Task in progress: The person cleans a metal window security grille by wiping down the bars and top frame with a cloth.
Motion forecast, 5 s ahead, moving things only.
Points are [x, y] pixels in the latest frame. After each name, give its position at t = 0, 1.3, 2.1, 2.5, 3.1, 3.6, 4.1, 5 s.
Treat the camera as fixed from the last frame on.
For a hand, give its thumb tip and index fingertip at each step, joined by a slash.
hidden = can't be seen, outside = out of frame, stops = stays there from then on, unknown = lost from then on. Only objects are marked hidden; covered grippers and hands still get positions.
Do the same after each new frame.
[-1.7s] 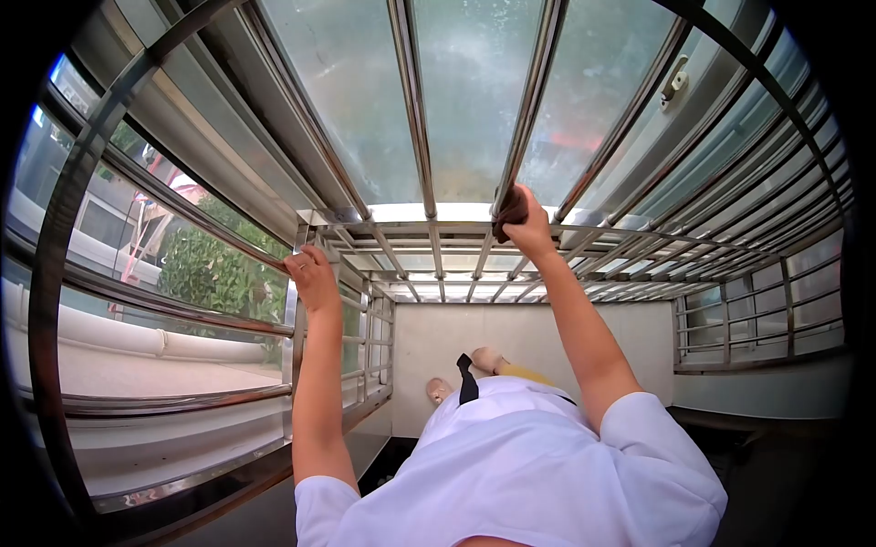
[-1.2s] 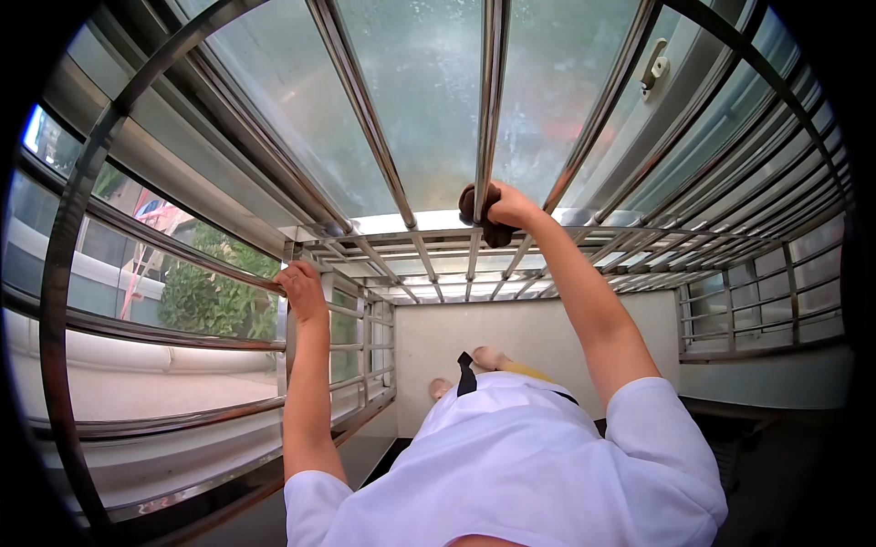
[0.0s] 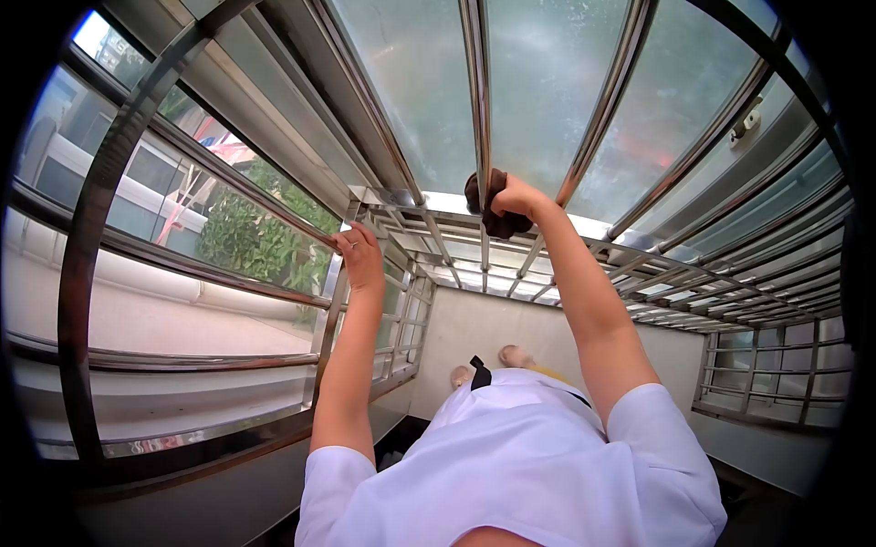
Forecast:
dark brown cleaning cloth: [493, 202] [499, 313] [460, 203] [550, 300] [694, 283] [688, 262] [710, 263] [706, 259]
left hand: [359, 242]/[350, 221] [476, 324]/[483, 322] [476, 226]/[466, 190] [533, 307]/[544, 278] [556, 188]/[522, 140] [580, 185]/[574, 171] [577, 188]/[567, 172] [577, 188]/[565, 172]
right hand: [499, 211]/[482, 195] [499, 326]/[492, 298] [578, 280]/[568, 264] [543, 297]/[535, 289] [691, 278]/[692, 269] [668, 274]/[681, 269] [709, 272]/[709, 249] [709, 260]/[708, 251]

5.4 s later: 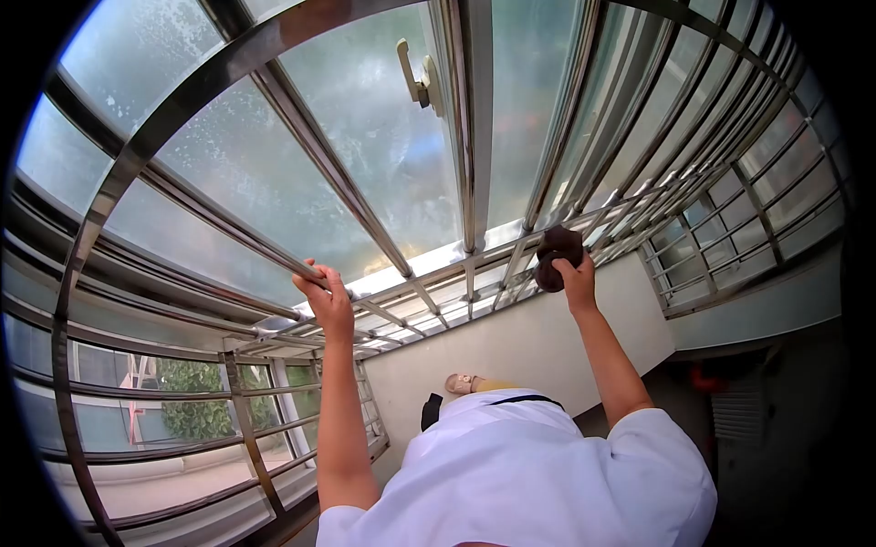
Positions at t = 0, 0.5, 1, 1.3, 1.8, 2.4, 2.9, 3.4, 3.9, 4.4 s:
dark brown cleaning cloth: [557, 256] [486, 229] [488, 238] [518, 342] [593, 208] [594, 208] [569, 217] [573, 218] [619, 208] [644, 188]
left hand: [329, 272]/[313, 263] [331, 269]/[310, 261] [337, 272]/[312, 261] [340, 280]/[314, 261] [529, 252]/[516, 213] [538, 160]/[535, 161] [545, 164]/[540, 165] [555, 169]/[549, 165] [554, 171]/[545, 167] [664, 222]/[675, 207]
right hand: [553, 261]/[552, 244] [494, 263]/[481, 234] [497, 261]/[487, 244] [522, 334]/[520, 324] [585, 238]/[587, 207] [592, 244]/[586, 216] [569, 246]/[565, 210] [579, 248]/[572, 217] [625, 232]/[619, 206] [639, 203]/[640, 176]

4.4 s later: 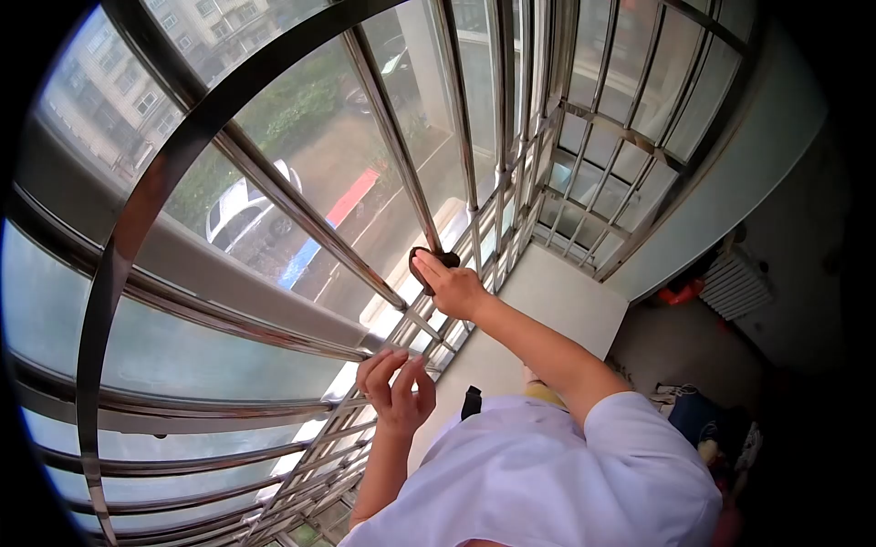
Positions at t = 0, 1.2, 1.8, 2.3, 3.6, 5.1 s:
dark brown cleaning cloth: [431, 268] [515, 210] [660, 163] [661, 132] [662, 147] [627, 134]
left hand: [419, 366]/[411, 355] [420, 175]/[386, 170] [557, 185]/[561, 171] [543, 87]/[518, 70] [534, 92]/[524, 82] [530, 98]/[515, 87]
right hand: [436, 288]/[418, 259] [521, 214]/[516, 205] [654, 170]/[666, 159] [657, 139]/[668, 134] [658, 149]/[670, 147] [633, 141]/[631, 132]

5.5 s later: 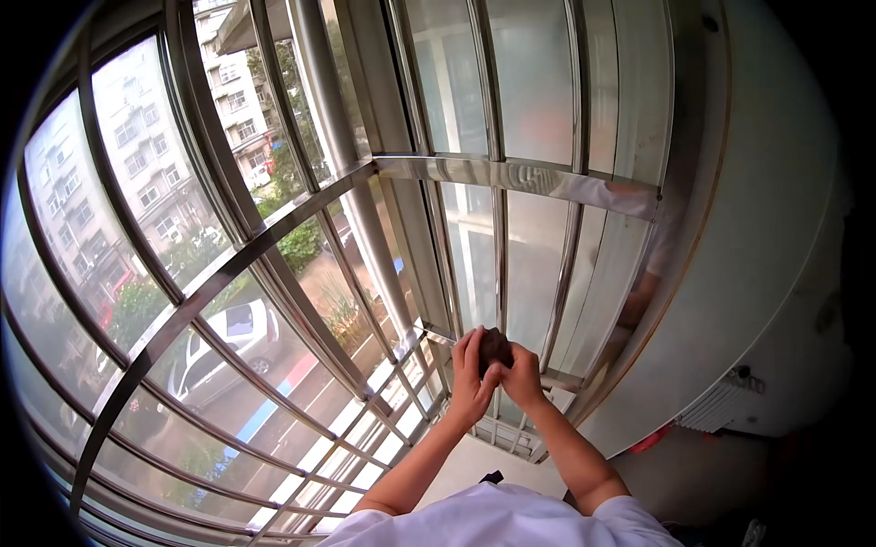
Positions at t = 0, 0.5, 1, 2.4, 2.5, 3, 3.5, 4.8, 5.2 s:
dark brown cleaning cloth: [493, 351] [491, 149] [586, 186] [593, 205] [592, 215] [676, 210] [683, 169] outside hidden
left hand: [498, 363]/[482, 330] [508, 134]/[487, 120] [595, 158]/[573, 131] [581, 175]/[575, 151] [584, 194]/[589, 168] [673, 188]/[673, 165] [680, 131]/[681, 103] unknown
right hand: [488, 358]/[495, 351] [547, 299]/[560, 286] [548, 298]/[557, 297] [551, 301]/[558, 295] stops

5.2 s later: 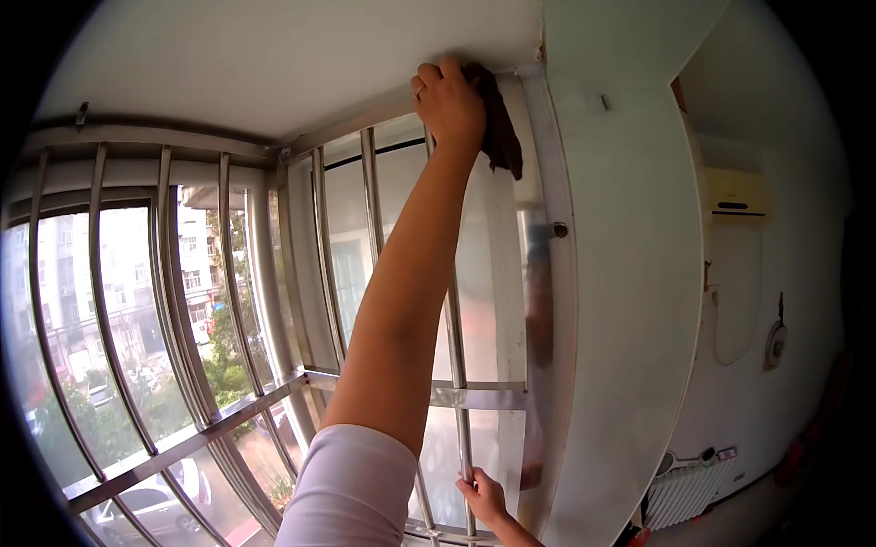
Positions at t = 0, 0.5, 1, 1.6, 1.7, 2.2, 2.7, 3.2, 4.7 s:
dark brown cleaning cloth: [491, 116] [322, 154] [365, 148] [338, 235] [328, 233] [166, 169] [177, 221] [208, 384] [125, 331]
left hand: [474, 81]/[451, 73] [309, 132]/[294, 130] [349, 122]/[330, 122] [340, 235]/[301, 211] [320, 236]/[302, 205] [154, 148]/[160, 120] [175, 201]/[168, 187] [203, 389]/[194, 371] [109, 242]/[88, 245]
right hand: [458, 481]/[463, 475] [456, 481]/[463, 476] [457, 481]/[463, 475] [462, 481]/[466, 475] [462, 480]/[467, 475] [462, 479]/[465, 475] [464, 479]/[467, 473] [463, 478]/[463, 473] [429, 504]/[434, 489]

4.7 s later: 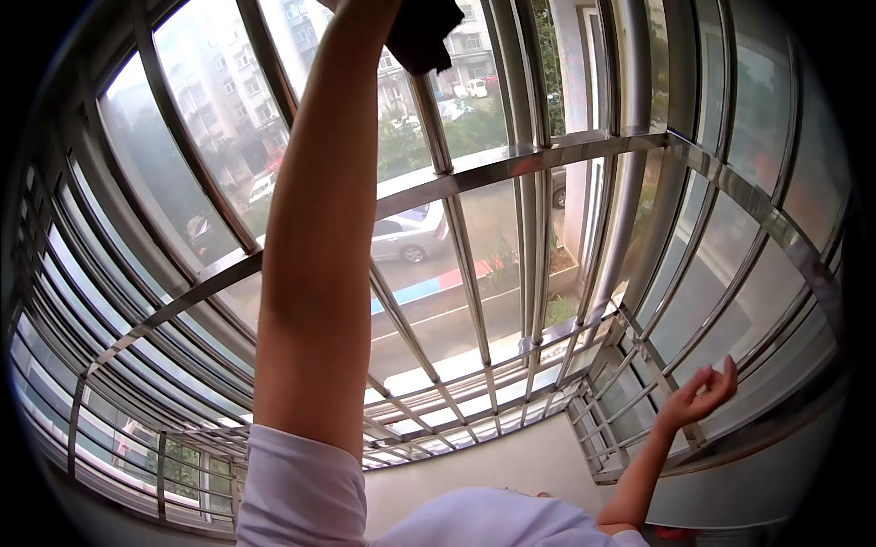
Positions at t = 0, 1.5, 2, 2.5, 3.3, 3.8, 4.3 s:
dark brown cleaning cloth: [422, 27] [318, 230] [321, 160] outside [285, 121] outside outside
left hand: outside [351, 234]/[324, 199] [318, 117]/[295, 96] unknown
right hand: [713, 368]/[729, 357] [465, 148]/[472, 155] [466, 149]/[474, 157] [468, 148]/[476, 157] [465, 153]/[472, 158] [466, 154]/[473, 159] [472, 149]/[478, 158]

